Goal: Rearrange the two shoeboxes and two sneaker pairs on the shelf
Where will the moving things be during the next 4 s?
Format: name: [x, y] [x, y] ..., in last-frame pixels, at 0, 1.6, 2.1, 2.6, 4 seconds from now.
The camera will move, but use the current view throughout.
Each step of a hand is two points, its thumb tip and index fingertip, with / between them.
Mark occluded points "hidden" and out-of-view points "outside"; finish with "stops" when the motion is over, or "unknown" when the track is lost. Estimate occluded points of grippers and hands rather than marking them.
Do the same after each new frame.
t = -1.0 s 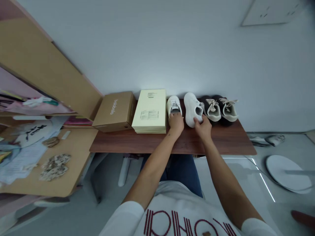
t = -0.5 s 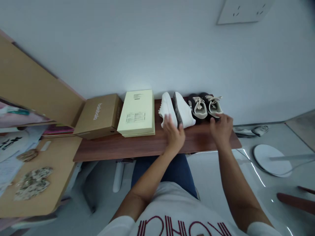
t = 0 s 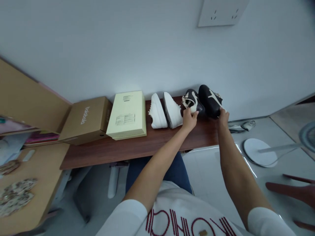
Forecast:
brown cardboard shoebox: [86, 120] [95, 120] [88, 122] [66, 125] [83, 122]
black sneaker with cream laces: [193, 103] [181, 110] stops
black sneaker with cream laces: [211, 101] [193, 108] stops
left hand: [195, 113]/[193, 110] [73, 131]/[73, 130] [55, 141]/[70, 137] [46, 138]/[55, 128] [59, 136]/[62, 134]
right hand: [220, 110]/[219, 110] [126, 138]/[125, 123] [94, 133]/[110, 124] [80, 128]/[86, 124] [104, 135]/[112, 129]

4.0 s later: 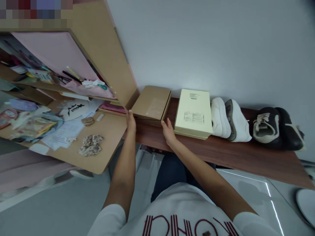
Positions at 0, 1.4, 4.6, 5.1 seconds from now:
brown cardboard shoebox: [151, 105] [153, 107] [145, 98] [148, 101]
right hand: [162, 122]/[166, 118] [164, 136]/[165, 130] [157, 114]/[160, 111] [157, 117]/[159, 114]

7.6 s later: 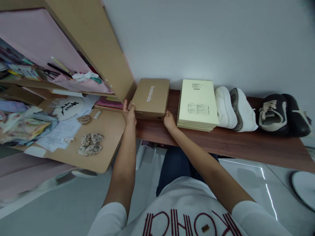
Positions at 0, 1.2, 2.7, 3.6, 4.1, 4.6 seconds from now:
pale yellow shoebox: [198, 104] [196, 103] [188, 97] [199, 99] [196, 98] [191, 102]
left hand: [134, 102]/[127, 99] [181, 105]/[174, 97] [186, 102]/[181, 100] unknown
right hand: [166, 109]/[163, 109] [211, 108]/[214, 100] [205, 113]/[199, 108] [215, 109]/[215, 99] [219, 114]/[215, 105] [215, 115]/[202, 110]

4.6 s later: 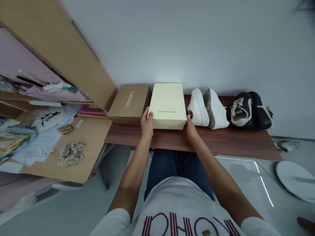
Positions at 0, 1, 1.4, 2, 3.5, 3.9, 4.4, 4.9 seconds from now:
white sneaker: [198, 108] [198, 108] [198, 108] [197, 107] [191, 104] [190, 105] stops
white sneaker: [216, 109] [216, 109] [216, 109] [216, 109] [211, 107] stops
left hand: [151, 112]/[149, 107] [147, 113]/[145, 109] [159, 112]/[152, 104] [197, 123]/[188, 112] [195, 119]/[195, 116] [196, 120]/[196, 116] [231, 122]/[232, 114] [244, 125]/[239, 117]
right hand: [188, 116]/[179, 112] [180, 115]/[174, 113] [213, 107]/[201, 103] [231, 115]/[226, 111] [207, 117]/[209, 115] [206, 117]/[207, 114] [257, 110]/[253, 108] unknown

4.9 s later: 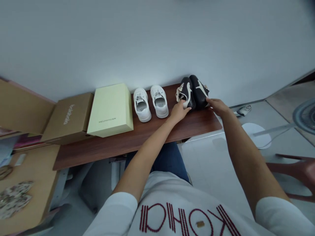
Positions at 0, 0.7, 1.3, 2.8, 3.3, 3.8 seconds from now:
black sneaker with cream laces: [185, 92] [179, 90] [177, 93] [178, 96] stops
left hand: [189, 109]/[186, 103] [187, 106]/[186, 101] [186, 106]/[185, 102] [156, 145]/[159, 147] [80, 160]/[77, 159] [67, 142]/[70, 140]

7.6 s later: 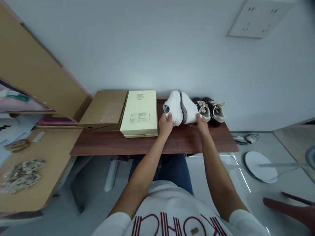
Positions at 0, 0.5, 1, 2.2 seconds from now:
white sneaker: [165, 114] [167, 115] [167, 115] [175, 108]
white sneaker: [190, 109] [195, 115] stops
right hand: [196, 116]/[193, 119] [215, 117]/[220, 118] [224, 119]/[229, 120] [200, 122]/[201, 118]

